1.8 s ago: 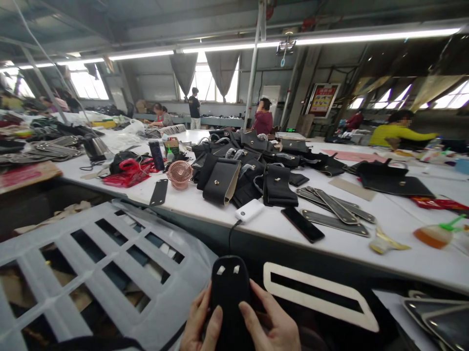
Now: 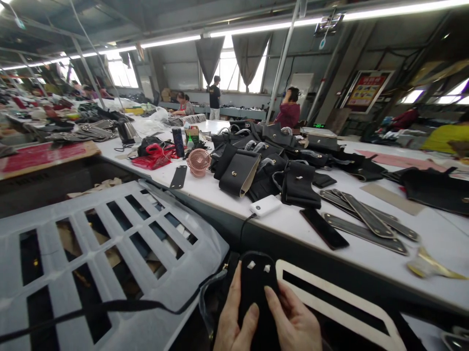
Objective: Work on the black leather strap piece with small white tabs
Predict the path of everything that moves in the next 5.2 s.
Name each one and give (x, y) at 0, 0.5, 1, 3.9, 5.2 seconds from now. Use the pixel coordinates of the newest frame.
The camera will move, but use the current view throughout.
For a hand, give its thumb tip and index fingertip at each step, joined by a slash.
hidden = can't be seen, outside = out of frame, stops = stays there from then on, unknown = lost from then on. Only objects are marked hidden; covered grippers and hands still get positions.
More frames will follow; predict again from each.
black leather piece with small white tabs: (257, 298) (252, 290) (254, 301) (265, 325) (266, 311)
left hand: (252, 301)/(240, 267) (240, 286)/(233, 260) (228, 252)/(256, 255) (249, 262)/(275, 273) (258, 270)/(264, 264)
right hand: (268, 292)/(266, 281) (262, 296)/(254, 289) (272, 295)/(276, 265) (293, 312)/(290, 321) (287, 278)/(283, 270)

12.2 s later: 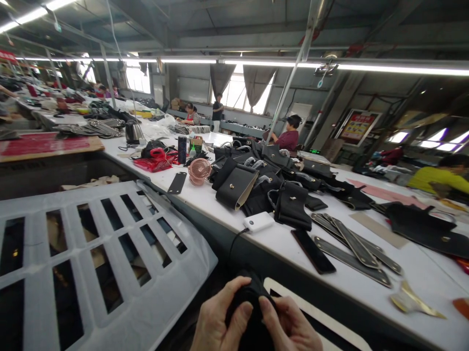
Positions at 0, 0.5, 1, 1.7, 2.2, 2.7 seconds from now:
black leather piece with small white tabs: (252, 314) (255, 330) (252, 341) (248, 317) (242, 320) (238, 349)
left hand: (247, 305)/(249, 281) (247, 312)/(250, 290) (245, 318)/(250, 297) (240, 302)/(239, 300) unknown

